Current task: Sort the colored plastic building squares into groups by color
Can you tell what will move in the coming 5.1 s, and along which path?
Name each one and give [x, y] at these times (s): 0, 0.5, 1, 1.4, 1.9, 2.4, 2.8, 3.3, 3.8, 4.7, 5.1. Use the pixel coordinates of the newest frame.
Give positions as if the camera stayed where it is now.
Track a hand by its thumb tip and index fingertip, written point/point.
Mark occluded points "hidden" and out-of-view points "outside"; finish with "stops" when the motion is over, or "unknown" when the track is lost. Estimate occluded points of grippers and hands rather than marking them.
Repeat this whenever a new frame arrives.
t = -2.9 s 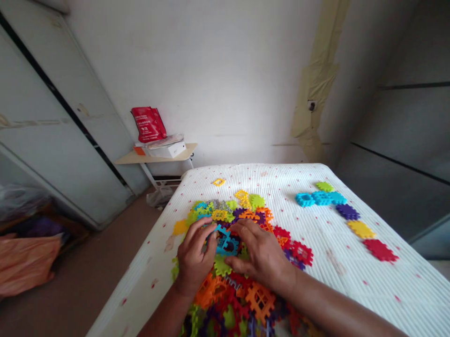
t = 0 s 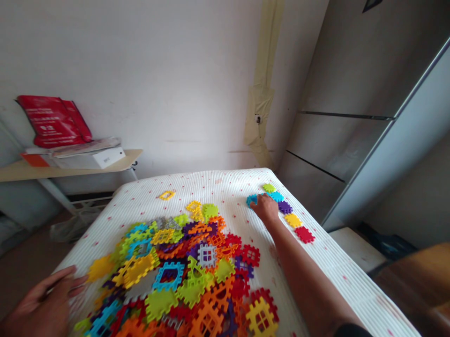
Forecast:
blue frame square: [139, 249] [139, 249] [139, 249] [139, 249] [139, 249] [139, 249] [139, 249] [139, 249] [128, 257] [121, 247] [158, 250]
right hand: [254, 202]/[258, 202] [246, 199]/[247, 198] [233, 218]/[234, 222] [233, 217]/[233, 220] [234, 217]/[232, 219] [236, 219]/[234, 221] [237, 218]/[233, 219] [236, 217]/[234, 219] [236, 219]/[234, 221] [228, 218]/[224, 218] [184, 258]/[176, 240]

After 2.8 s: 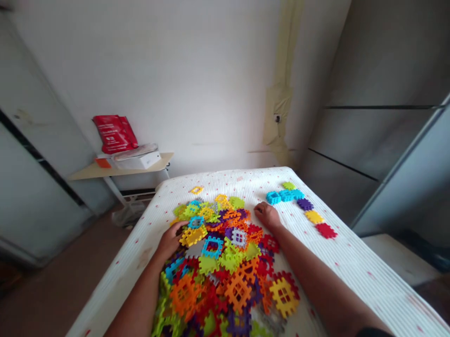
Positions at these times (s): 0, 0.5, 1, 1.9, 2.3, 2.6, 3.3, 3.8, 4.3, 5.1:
blue frame square: [196, 223] [196, 223] [184, 225] [180, 218] [205, 221] [211, 222] [243, 194] [276, 193] stops
left hand: [189, 231]/[190, 223] [188, 226]/[189, 224] [181, 228]/[181, 225] [175, 223]/[173, 213] [195, 230]/[189, 222] [202, 230]/[195, 225] [181, 223]/[181, 222] [166, 229]/[165, 230] [166, 229]/[165, 230] [230, 199]/[232, 197]
right hand: [258, 211]/[255, 212] [258, 211]/[255, 212] [258, 212]/[255, 214] [251, 210]/[248, 210] [219, 233]/[212, 220] [214, 240]/[214, 214] [242, 204]/[244, 190] [275, 196]/[279, 193] [272, 198]/[276, 197] [265, 205]/[262, 209]

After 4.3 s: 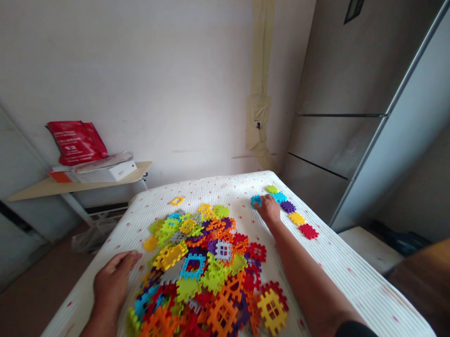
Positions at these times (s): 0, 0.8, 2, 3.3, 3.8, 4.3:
solid green square: [221, 212] [221, 212] [226, 207] [270, 187] [270, 187] hidden
solid green square: hidden hidden hidden [220, 208] [221, 207] [229, 193]
left hand: [136, 252]/[135, 254] [212, 209]/[215, 206] [225, 204]/[221, 206] [213, 214]/[219, 207] [215, 214]/[221, 206] [227, 194]/[223, 193]
right hand: [256, 203]/[260, 201] [249, 212]/[247, 215] [231, 216]/[231, 200] [276, 190]/[267, 185] [277, 193]/[268, 187] [249, 186]/[243, 178]

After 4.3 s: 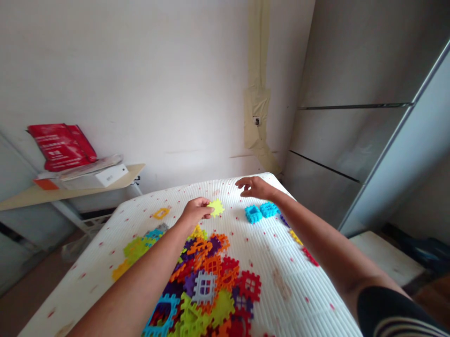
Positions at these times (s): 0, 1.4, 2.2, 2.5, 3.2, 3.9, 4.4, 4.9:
solid green square: [216, 208] [267, 194] [271, 195] stops
green window square: hidden hidden [184, 235] [185, 236] [197, 221] [217, 209] [255, 196] hidden
left hand: [215, 208]/[212, 206] [191, 229]/[189, 222] [189, 234]/[187, 229] [185, 234]/[189, 228] [197, 217]/[197, 212] [194, 215]/[197, 210] [177, 241]/[189, 234] [181, 240]/[192, 234]
right hand: [242, 196]/[236, 186] [267, 198]/[271, 191] [244, 189]/[248, 182] [239, 198]/[241, 190] [225, 216]/[224, 206] [218, 217]/[219, 203] [251, 198]/[257, 192] unknown

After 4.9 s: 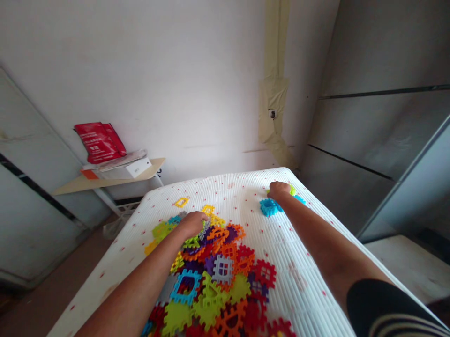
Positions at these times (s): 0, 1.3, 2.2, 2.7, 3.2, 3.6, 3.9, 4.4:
green window square: hidden hidden hidden [166, 236] [183, 227] [206, 216] [210, 214] [270, 186]
left hand: [200, 226]/[210, 222] [195, 227]/[193, 224] [179, 241]/[189, 232] [163, 224]/[160, 222] unknown

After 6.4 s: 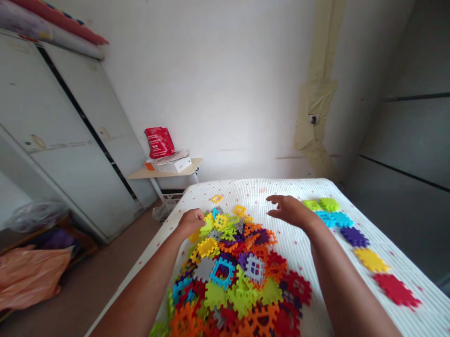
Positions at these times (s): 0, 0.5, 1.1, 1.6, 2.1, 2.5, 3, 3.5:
solid green square: [207, 225] [232, 217] [271, 199] [330, 200] stops
green cutout square: hidden hidden hidden [201, 218] [201, 218] [201, 218] [198, 212] [243, 216]
left hand: [207, 218]/[203, 219] [226, 213]/[220, 215] [227, 219]/[221, 223] [189, 222]/[187, 225] [191, 229]/[190, 231] [197, 218]/[194, 215] [203, 217]/[198, 208] [246, 215]/[239, 201]
right hand: [271, 213]/[266, 201] [239, 229]/[232, 212] [274, 210]/[267, 194] [342, 206]/[328, 194] unknown

